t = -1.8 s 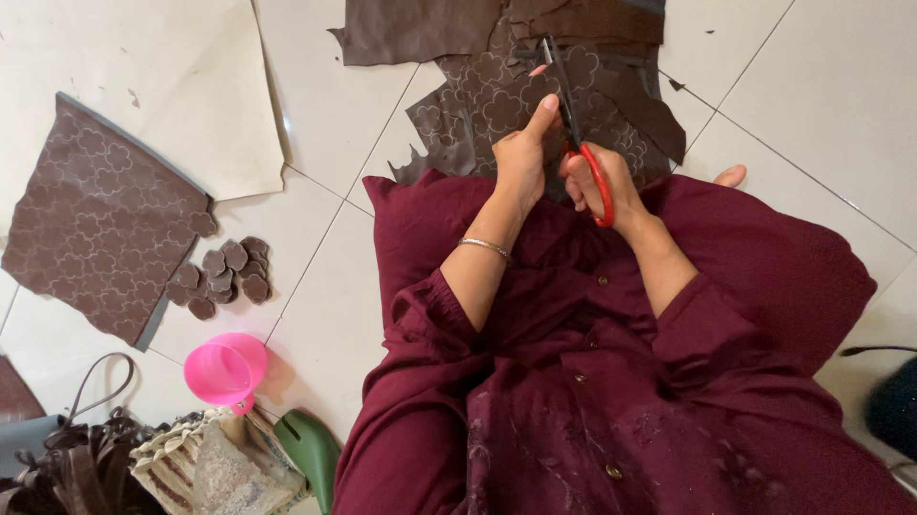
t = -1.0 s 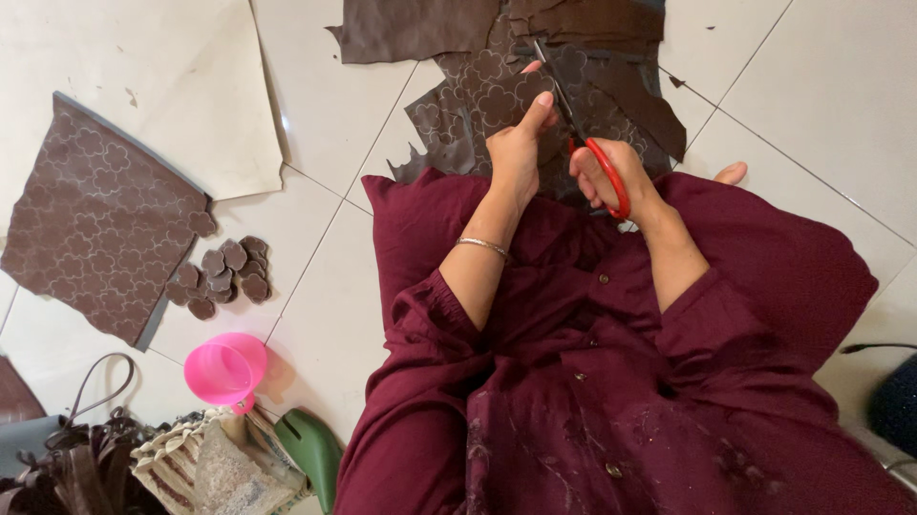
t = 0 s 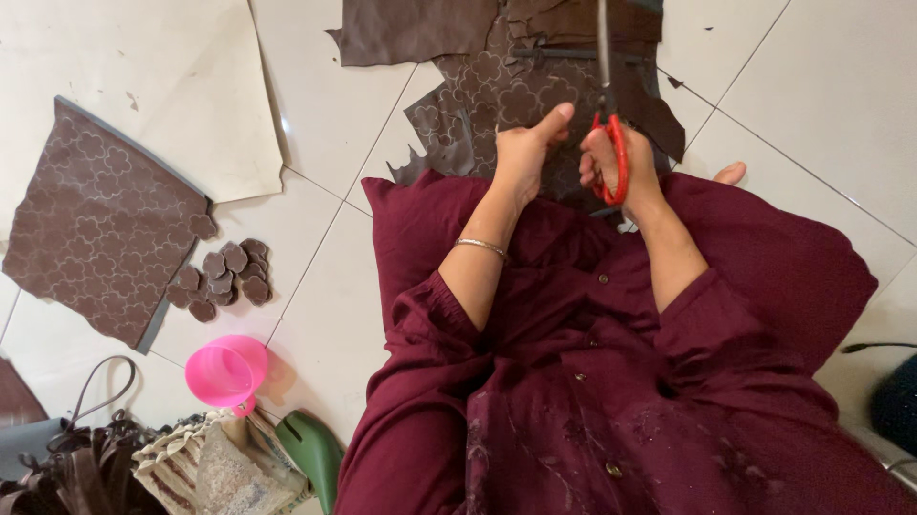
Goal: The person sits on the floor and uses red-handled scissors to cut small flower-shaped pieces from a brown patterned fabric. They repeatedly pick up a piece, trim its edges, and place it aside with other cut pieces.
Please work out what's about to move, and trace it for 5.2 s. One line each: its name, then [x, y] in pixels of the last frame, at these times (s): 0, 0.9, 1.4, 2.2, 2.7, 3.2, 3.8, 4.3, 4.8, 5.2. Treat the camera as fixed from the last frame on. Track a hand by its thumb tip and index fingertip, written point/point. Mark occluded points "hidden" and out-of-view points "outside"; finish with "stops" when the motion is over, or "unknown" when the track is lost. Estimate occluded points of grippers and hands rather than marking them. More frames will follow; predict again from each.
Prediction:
red-handled scissors: [608, 114] [620, 129] [616, 135] [618, 136] [621, 133] [626, 130] [632, 127] [634, 128] [651, 120] [639, 133]
small brown flower-shaped fabric piece: [556, 100] [551, 85] [580, 93] [575, 90] [576, 86] [575, 81] [575, 76] [565, 73] [578, 68] [573, 84]
small brown flower-shaped fabric piece: [575, 64] [586, 60] [619, 63] [617, 59] [620, 55] [621, 48] [626, 46] [617, 51] hidden hidden
left hand: [570, 109]/[562, 99] [561, 87]/[558, 76] [590, 93]/[586, 82] [585, 93]/[578, 74] [584, 89]/[579, 70] [583, 85]/[579, 65] [581, 83]/[579, 67] [572, 82]/[575, 73] [585, 74]/[586, 73] [581, 91]/[583, 90]
right hand: [594, 129]/[586, 148] [612, 153]/[596, 147] [612, 159]/[594, 154] [627, 160]/[603, 170] [626, 157]/[610, 173] [633, 149]/[619, 172] [633, 142]/[632, 173] [646, 134]/[636, 178] [690, 122]/[633, 178] [666, 134]/[638, 187]

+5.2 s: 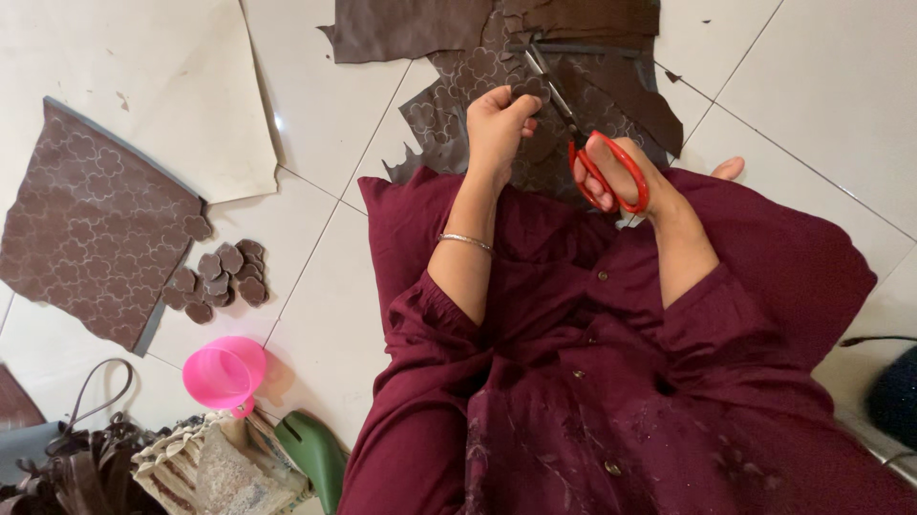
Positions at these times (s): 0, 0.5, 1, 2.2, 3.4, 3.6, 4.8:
red-handled scissors: [579, 136] [584, 135] [581, 136] [579, 140] [615, 115] [628, 107] [577, 140]
small brown flower-shaped fabric piece: [529, 93] [538, 94] [547, 98] [549, 101] [568, 122] [575, 135] [539, 103]
left hand: [535, 100]/[537, 98] [546, 95]/[544, 104] [556, 99]/[553, 110] [558, 98]/[538, 123] [562, 128]/[567, 121] [570, 143]/[571, 133] [549, 105]/[538, 99]
right hand: [596, 137]/[583, 181] [579, 150]/[564, 151] [580, 152]/[561, 154] [584, 149]/[576, 177] [582, 144]/[589, 135] [591, 138]/[597, 131] [566, 162]/[559, 159]

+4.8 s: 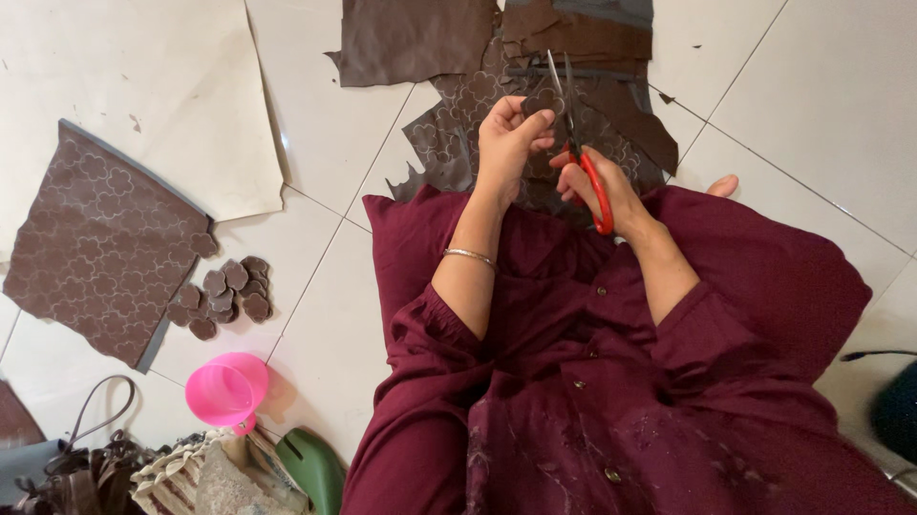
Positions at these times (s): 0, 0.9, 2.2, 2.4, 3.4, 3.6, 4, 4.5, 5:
left hand: [546, 112]/[536, 106] [553, 116]/[541, 114] [557, 114]/[553, 119] [557, 113]/[554, 120] [547, 111]/[545, 114] [546, 110]/[544, 116] [548, 116]/[542, 127] [545, 113]/[539, 122] [542, 113]/[539, 121]
right hand: [564, 167]/[557, 165] [582, 163]/[562, 178] [575, 166]/[554, 170] [578, 170]/[553, 172] [575, 168]/[576, 188] [577, 169]/[578, 190] [584, 183]/[573, 191] [578, 174]/[574, 196] [585, 172]/[579, 199]

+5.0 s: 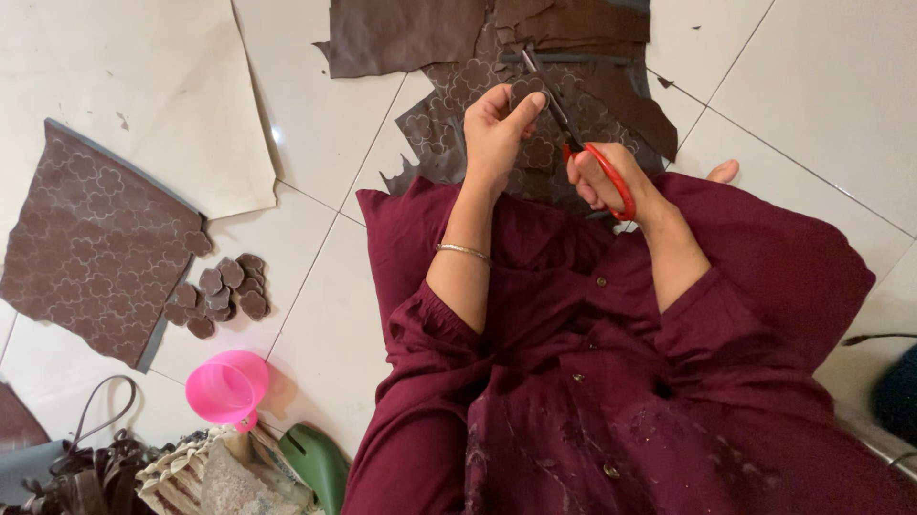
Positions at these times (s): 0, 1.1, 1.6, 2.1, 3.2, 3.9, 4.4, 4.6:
red-handled scissors: [573, 143] [578, 139] [577, 139] [578, 143] [577, 138] [615, 106] [613, 105] [584, 125]
small brown flower-shaped fabric piece: [527, 94] [540, 99] [538, 101] [537, 102] [538, 104] [575, 126] [540, 112] [539, 108]
left hand: [539, 94]/[536, 102] [538, 110]/[541, 105] [549, 100]/[545, 110] [549, 101]/[543, 112] [547, 102]/[545, 115] [558, 123]/[568, 117] [548, 116]/[541, 108] [545, 111]/[538, 100]
right hand: [585, 155]/[579, 185] [574, 154]/[559, 164] [577, 158]/[561, 166] [590, 157]/[572, 179] [578, 149]/[568, 170] [582, 139]/[591, 122] [594, 120]/[581, 121] [578, 136]/[559, 145]

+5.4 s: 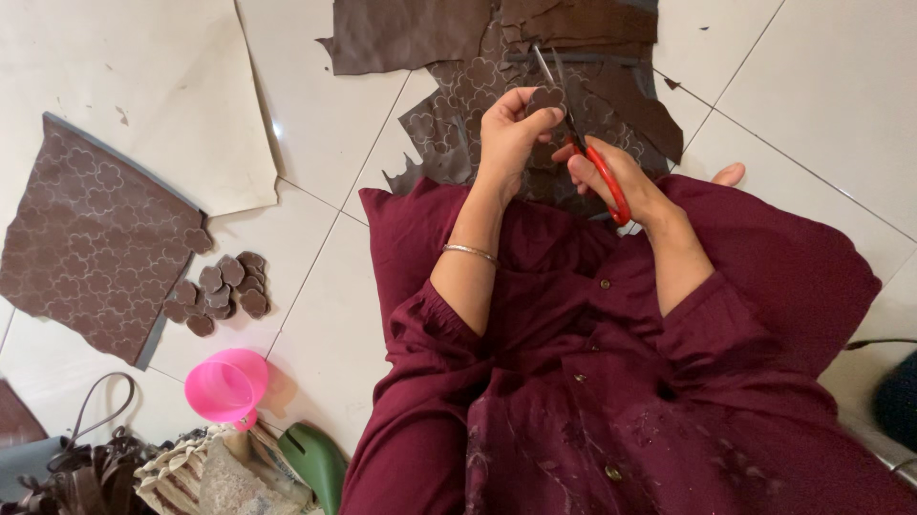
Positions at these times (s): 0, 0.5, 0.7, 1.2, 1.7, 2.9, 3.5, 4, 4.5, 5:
red-handled scissors: [577, 139] [578, 142] [578, 142] [575, 140] [603, 116] [740, 79] [739, 86] [694, 86] [606, 105] [578, 126]
small brown flower-shaped fabric piece: [546, 103] [546, 105] [546, 106] [543, 106] [496, 85] [214, 298] stops
small brown flower-shaped fabric piece: [543, 157] [543, 157] [543, 157] [543, 157] [543, 157] [543, 157] [543, 157] [538, 132] [562, 143] [542, 102]
long brown patterned fabric strip: [638, 109] [638, 109] [638, 109] [638, 109] [638, 109] [619, 87] [538, 40] [514, 61] stops
left hand: [555, 110]/[551, 95] [555, 112]/[551, 99] [556, 111]/[552, 98] [555, 113]/[550, 98] [496, 87]/[498, 71] [593, 83]/[588, 20] [561, 45]/[541, 50] [533, 140]/[535, 114] [565, 145]/[568, 119] [547, 96]/[542, 94]
right hand: [568, 157]/[558, 161] [574, 153]/[563, 171] [577, 152]/[566, 174] [575, 149]/[569, 179] [595, 125]/[581, 154] [770, 80]/[693, 89] [735, 74]/[685, 87] [671, 82]/[643, 97] [574, 136]/[581, 120] [570, 142]/[555, 148]

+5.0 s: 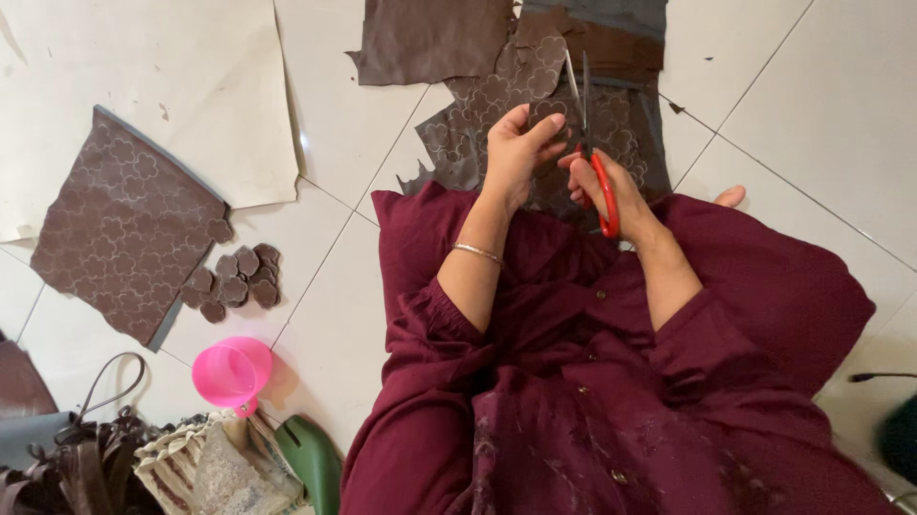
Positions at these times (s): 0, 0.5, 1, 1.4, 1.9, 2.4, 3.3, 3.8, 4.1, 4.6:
red-handled scissors: [586, 146] [583, 153] [587, 152] [585, 153] [587, 156] [588, 156] [589, 162] stops
right hand: [577, 160]/[564, 166] [574, 169]/[561, 172] [589, 165]/[571, 182] [595, 167]/[560, 180] [595, 170]/[561, 181] [592, 170]/[561, 179] [601, 176]/[583, 201] [595, 177]/[589, 205] stops

